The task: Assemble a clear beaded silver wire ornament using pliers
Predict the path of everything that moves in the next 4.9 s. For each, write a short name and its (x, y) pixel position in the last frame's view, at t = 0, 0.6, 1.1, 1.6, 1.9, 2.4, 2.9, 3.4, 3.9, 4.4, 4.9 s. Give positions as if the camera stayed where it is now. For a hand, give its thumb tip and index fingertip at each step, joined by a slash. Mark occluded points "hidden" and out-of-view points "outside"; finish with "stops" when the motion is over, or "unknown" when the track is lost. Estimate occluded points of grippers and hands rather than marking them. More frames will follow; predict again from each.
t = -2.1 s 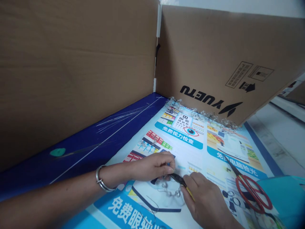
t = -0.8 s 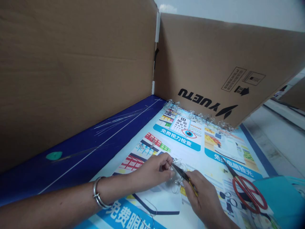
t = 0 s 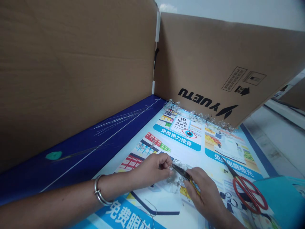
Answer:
clear beaded silver wire ornament: (176, 177) (176, 180) (175, 182) (175, 182) (175, 182) (175, 180) (174, 181) (171, 181) stops
left hand: (172, 173)/(170, 171) (170, 177)/(169, 175) (170, 180)/(169, 176) (170, 179)/(169, 176) (170, 180)/(169, 176) (170, 178)/(170, 173) (172, 176)/(169, 174) (172, 162)/(168, 175) (171, 160)/(168, 173) stops

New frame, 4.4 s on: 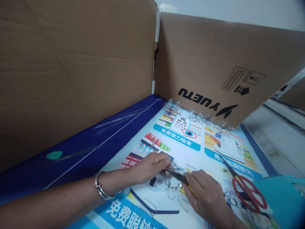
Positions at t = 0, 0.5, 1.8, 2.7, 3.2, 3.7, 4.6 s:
yellow-handled pliers: (182, 178) (182, 177) (192, 170) (187, 172) (185, 172) (189, 167) (191, 167)
clear beaded silver wire ornament: (171, 181) (171, 181) (173, 178) (175, 187) (171, 185) (169, 179) (171, 180)
left hand: (170, 160)/(168, 172) (170, 159)/(168, 170) (174, 160)/(172, 167) (175, 171)/(172, 176) (167, 164)/(166, 169) (165, 160)/(167, 157) (186, 210)/(188, 217)
right hand: (186, 184)/(184, 176) (187, 183)/(185, 175) (191, 177)/(191, 169) (185, 176)/(183, 175) (185, 177)/(184, 171) (188, 174)/(188, 164) (190, 173)/(190, 163)

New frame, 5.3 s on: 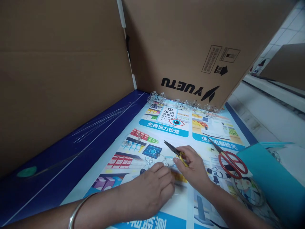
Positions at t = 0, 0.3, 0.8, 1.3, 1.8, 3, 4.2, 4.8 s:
yellow-handled pliers: (177, 153) (176, 153) (177, 153) (179, 153) (171, 160) (176, 154) (178, 154) (178, 153)
clear beaded silver wire ornament: (162, 163) (162, 163) (162, 163) (162, 163) (162, 163) (157, 167) (158, 171) (158, 171)
short bent silver wire piece: hidden (164, 160) (150, 146) (150, 151) (146, 154) (139, 150) (157, 148) (160, 149)
left hand: (166, 192)/(170, 194) (160, 163)/(161, 169) (151, 148)/(152, 150) (150, 152)/(160, 149) (152, 148)/(154, 151) (145, 154)/(149, 152) (155, 163)/(155, 167) (157, 158)/(158, 160)
right hand: (177, 159)/(175, 149) (177, 160)/(175, 151) (179, 160)/(177, 148) (178, 158)/(177, 152) (173, 168)/(171, 166) (175, 158)/(175, 155) stops

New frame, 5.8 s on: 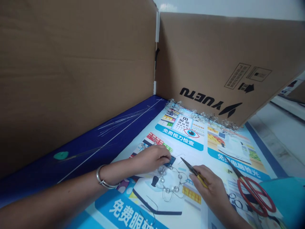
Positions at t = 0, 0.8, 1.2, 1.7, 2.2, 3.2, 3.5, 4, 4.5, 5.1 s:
yellow-handled pliers: (193, 170) (193, 170) (193, 171) (192, 172) (190, 174) (187, 178) (185, 178) (183, 173) stops
clear beaded silver wire ornament: (171, 180) (171, 183) (172, 181) (174, 183) (173, 183) (173, 185) (173, 185) (174, 186) stops
short bent silver wire piece: (178, 158) (179, 157) (179, 157) (178, 159) (176, 161) (168, 161) (167, 162) (167, 158) (170, 158) (172, 160)
left hand: (169, 159)/(171, 162) (173, 164)/(171, 166) (173, 166)/(175, 169) (171, 167)/(177, 169) (168, 167)/(171, 169) (167, 166)/(167, 163) (165, 166)/(167, 163) (169, 170)/(168, 163) (169, 168)/(168, 164) (168, 165)/(168, 167)
right hand: (192, 175)/(191, 171) (192, 176)/(191, 171) (192, 175)/(191, 170) (192, 177)/(190, 172) (191, 180)/(190, 174) (190, 184)/(188, 180) (184, 183)/(182, 183) (182, 177)/(179, 178) (183, 175)/(182, 176) (183, 177)/(182, 177)

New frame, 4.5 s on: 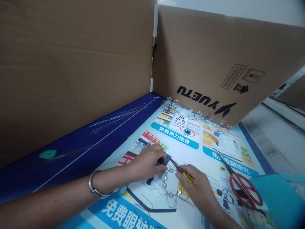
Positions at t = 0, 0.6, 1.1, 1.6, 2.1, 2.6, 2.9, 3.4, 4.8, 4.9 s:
yellow-handled pliers: (180, 169) (180, 171) (182, 172) (181, 172) (182, 171) (190, 175) (188, 180) (188, 182) (190, 177) (189, 177)
clear beaded silver wire ornament: (171, 184) (170, 186) (170, 186) (171, 188) (171, 190) (169, 187) (168, 185) (167, 184) (162, 182) (163, 182)
left hand: (164, 167)/(164, 162) (163, 163)/(164, 165) (163, 163)/(165, 166) (167, 170)/(168, 167) (171, 178)/(170, 165) (168, 168)/(170, 163) (168, 167)/(171, 165) (169, 166)/(170, 169) (171, 173)/(171, 171) (173, 175)/(171, 173)
right hand: (179, 173)/(177, 174) (179, 175)/(177, 175) (181, 176)/(179, 176) (181, 176)/(179, 177) (181, 177)/(179, 175) (190, 182)/(188, 178) (191, 188)/(190, 179) (192, 188)/(189, 180) (192, 184)/(191, 176) (192, 183)/(191, 175)

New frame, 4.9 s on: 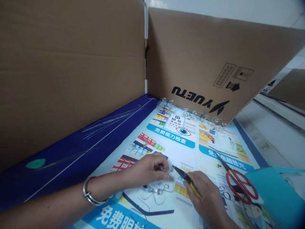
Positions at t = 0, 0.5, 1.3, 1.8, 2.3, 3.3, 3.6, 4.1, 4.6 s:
yellow-handled pliers: (185, 176) (184, 178) (183, 178) (188, 177) (180, 179) (180, 176) stops
clear beaded silver wire ornament: (159, 184) (159, 186) (155, 188) (157, 185) (157, 185) (156, 186) (156, 185) (157, 188) (158, 195)
left hand: (169, 175)/(167, 174) (169, 173)/(168, 176) (169, 176)/(164, 181) (167, 176)/(169, 173) (164, 175)/(168, 168) (157, 169)/(165, 162) (157, 169)/(158, 168) (160, 167)/(161, 172) (160, 179)/(161, 176)
right hand: (188, 183)/(187, 174) (187, 183)/(185, 175) (184, 184)/(181, 177) (188, 184)/(186, 179) (183, 185)/(180, 177) (182, 181)/(181, 173) stops

